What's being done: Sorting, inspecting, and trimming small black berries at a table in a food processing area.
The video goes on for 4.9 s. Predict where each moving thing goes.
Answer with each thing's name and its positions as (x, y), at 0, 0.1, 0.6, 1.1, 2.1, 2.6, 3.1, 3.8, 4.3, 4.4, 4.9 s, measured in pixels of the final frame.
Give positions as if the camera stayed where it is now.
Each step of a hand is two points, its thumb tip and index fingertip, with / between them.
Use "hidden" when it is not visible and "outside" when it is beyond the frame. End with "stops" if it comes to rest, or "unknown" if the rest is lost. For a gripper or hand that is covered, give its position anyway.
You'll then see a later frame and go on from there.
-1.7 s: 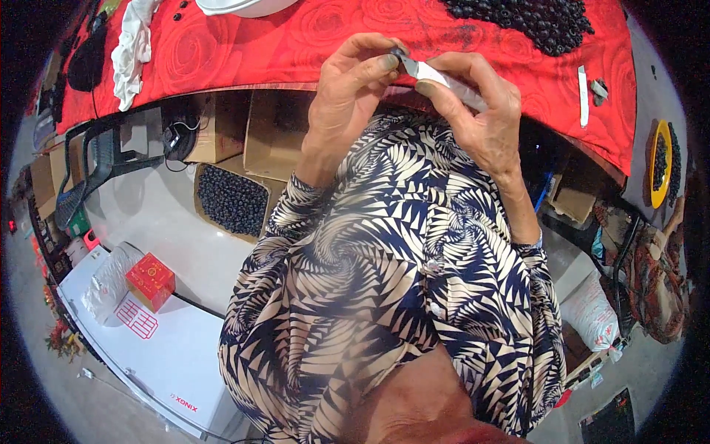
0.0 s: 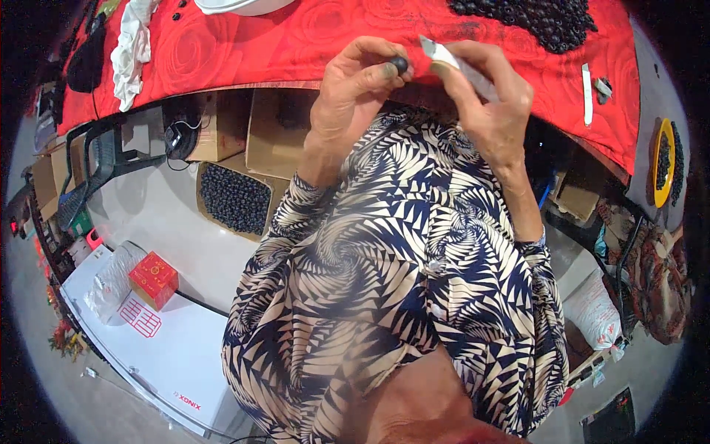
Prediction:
small knife with white-wrapped handle: (453, 63) (452, 63) (448, 61) (455, 72) (486, 65) (499, 65) (497, 66) (472, 71) (460, 59) (460, 56) (447, 60)
small black berry: hidden hidden hidden hidden hidden hidden hidden (364, 3) (367, 16) (372, 17) (398, 32)
left hand: (381, 72)/(391, 53) (379, 62)/(388, 45) (382, 57)/(396, 50) (387, 58)/(397, 51) outside outside outside (352, 10)/outside (361, 21)/(367, 5) (366, 22)/(373, 8) (395, 35)/(397, 20)
right hand: (441, 68)/(452, 52) (439, 69)/(452, 54) (442, 69)/(447, 54) (454, 63)/(443, 58) (504, 58)/(473, 51) (513, 56)/(492, 53) (512, 60)/(491, 55) (483, 61)/(466, 61) (470, 49)/(451, 49) (463, 45)/(448, 44) (439, 67)/(448, 52)

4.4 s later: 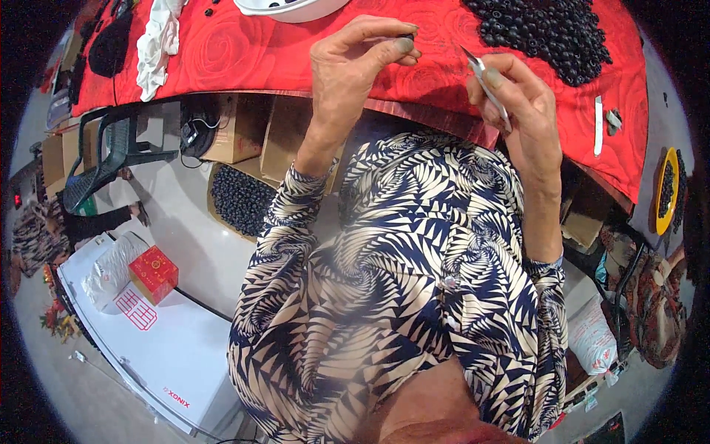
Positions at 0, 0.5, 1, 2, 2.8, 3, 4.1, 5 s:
small knife with white-wrapped handle: (487, 85) (475, 88) (470, 97) (463, 99) (464, 94) (463, 94) (459, 100) (500, 66)
small black berry: (407, 39) (431, 56) (433, 61) (436, 69) (436, 71) (437, 70) (430, 76) (426, 75)
left hand: (402, 43)/(409, 30) (428, 59)/(430, 45) (425, 66)/(421, 42) (419, 76)/(426, 55) (416, 74)/(428, 58) (416, 72)/(428, 56) (414, 75)/(420, 63) (404, 74)/(425, 60)
right hand: (492, 75)/(476, 72) (467, 94)/(475, 80) (458, 102)/(473, 83) (452, 106)/(465, 86) (453, 103)/(466, 83) (452, 104)/(465, 84) (449, 108)/(459, 88) (497, 74)/(500, 61)

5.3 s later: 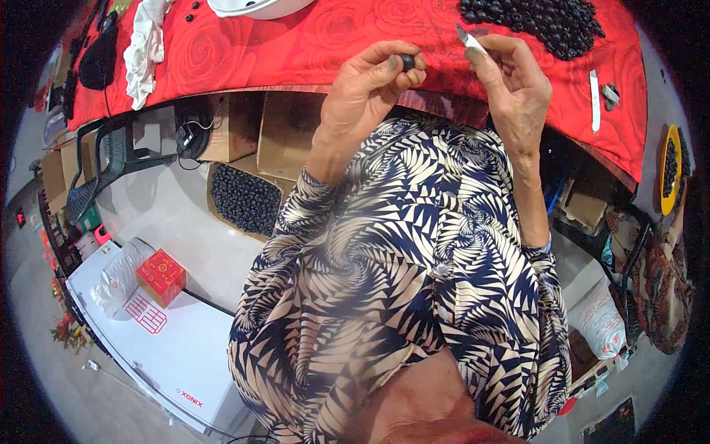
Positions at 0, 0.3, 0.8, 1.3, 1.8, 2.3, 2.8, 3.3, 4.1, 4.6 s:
small knife with white-wrapped handle: (476, 48) (473, 49) (468, 51) (465, 54) (470, 57) (474, 65) (479, 68) (476, 66) (469, 69) (457, 66)
small black berry: (407, 62) (402, 62) (418, 71) (414, 63) (366, 28) hidden hidden hidden hidden hidden
small black berry: hidden hidden hidden hidden hidden hidden hidden outside (398, 42) (408, 51)
left hand: (390, 57)/(407, 49) (384, 57)/(395, 51) (411, 83)/(411, 40) (407, 68)/(413, 50) (356, 33)/(354, 25) outside outside outside (385, 46)/(400, 29) (402, 56)/(410, 37)
right hand: (472, 55)/(479, 45) (468, 57)/(474, 46) (463, 57)/(468, 47) (461, 61)/(466, 51) (464, 63)/(471, 54) (466, 71)/(475, 59) (470, 73)/(478, 62) (465, 72)/(475, 62) (466, 76)/(471, 65) (455, 74)/(459, 58)

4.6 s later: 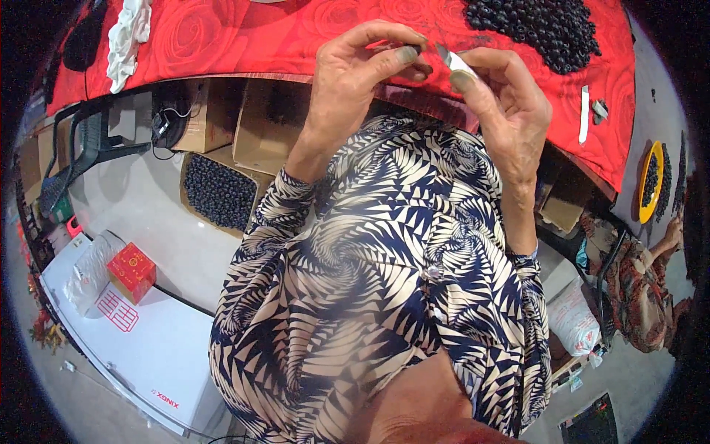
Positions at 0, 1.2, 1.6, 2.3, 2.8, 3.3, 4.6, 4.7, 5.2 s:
small knife with white-wrapped handle: (461, 69) (448, 84) (447, 85) (444, 87) (449, 77) (474, 50) (504, 68) stops
small black berry: (413, 49) (418, 55) (418, 56) (412, 60) (405, 75) (409, 66) hidden hidden hidden
left hand: (406, 53)/(416, 34) (399, 63)/(404, 40) (398, 66)/(406, 43) (395, 61)/(405, 42) (392, 73)/(395, 61) (386, 64)/(408, 50) outside outside outside
right hand: (459, 77)/(464, 61) (436, 92)/(452, 72) unknown

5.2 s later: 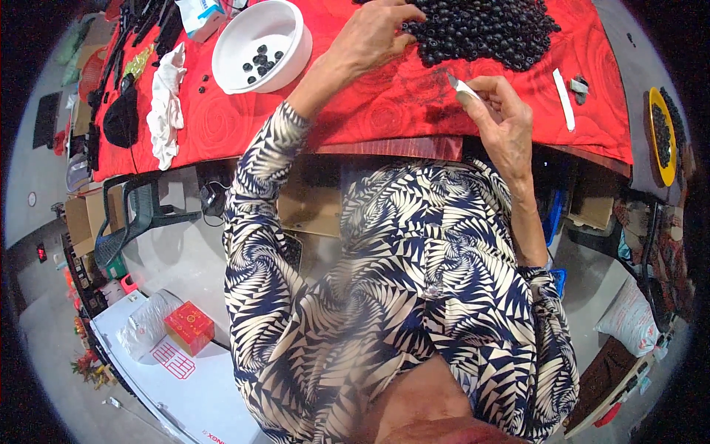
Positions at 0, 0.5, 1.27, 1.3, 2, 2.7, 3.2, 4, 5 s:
small knife with white-wrapped handle: (466, 91) (461, 89) (439, 101) (437, 100) (406, 116) (401, 118) (401, 119) (433, 72) (424, 87)
small black berry: hidden (397, 29) (365, 89) (365, 90) (368, 96) (373, 103) (373, 103) (370, 131) (370, 109)
left hand: (407, 31)/(417, 13) (389, 36)/(393, 22) (352, 96)/(361, 77) (352, 97)/(361, 78) (359, 108)/(356, 86) (364, 115)/(359, 94) (364, 120)/(359, 95) (359, 130)/(358, 114) (357, 112)/(367, 94)
right hand: (462, 96)/(468, 89) (458, 95)/(463, 90) (435, 108)/(441, 97) (434, 108)/(440, 97) (396, 125)/(401, 103) (395, 129)/(400, 108) (394, 130)/(399, 108) (426, 78)/(435, 66) (421, 96)/(427, 83)

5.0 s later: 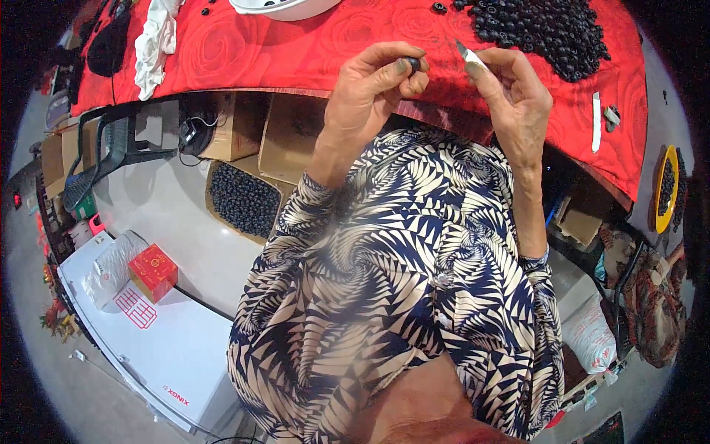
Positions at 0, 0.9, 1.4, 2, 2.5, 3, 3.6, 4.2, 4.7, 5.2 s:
small knife with white-wrapped handle: (475, 61) (480, 76) (487, 81) (482, 84) (481, 82) (478, 81) (465, 92) (462, 88) stops
small black berry: (439, 8) (439, 8) (432, 10) (423, 14) (421, 49) (420, 59) (423, 60) stops
left hand: (396, 64)/(411, 48) outside (440, 7)/outside (418, 15)/(424, 10) (398, 45)/(418, 34) (407, 54)/(424, 48) (410, 67)/(414, 46) stops
right hand: (471, 69)/(477, 58) (472, 82)/(480, 73) (479, 88)/(488, 79) (476, 91)/(482, 83) (473, 89)/(480, 80) (476, 89)/(481, 80) (454, 99)/(465, 80) (450, 97)/(463, 77) stops

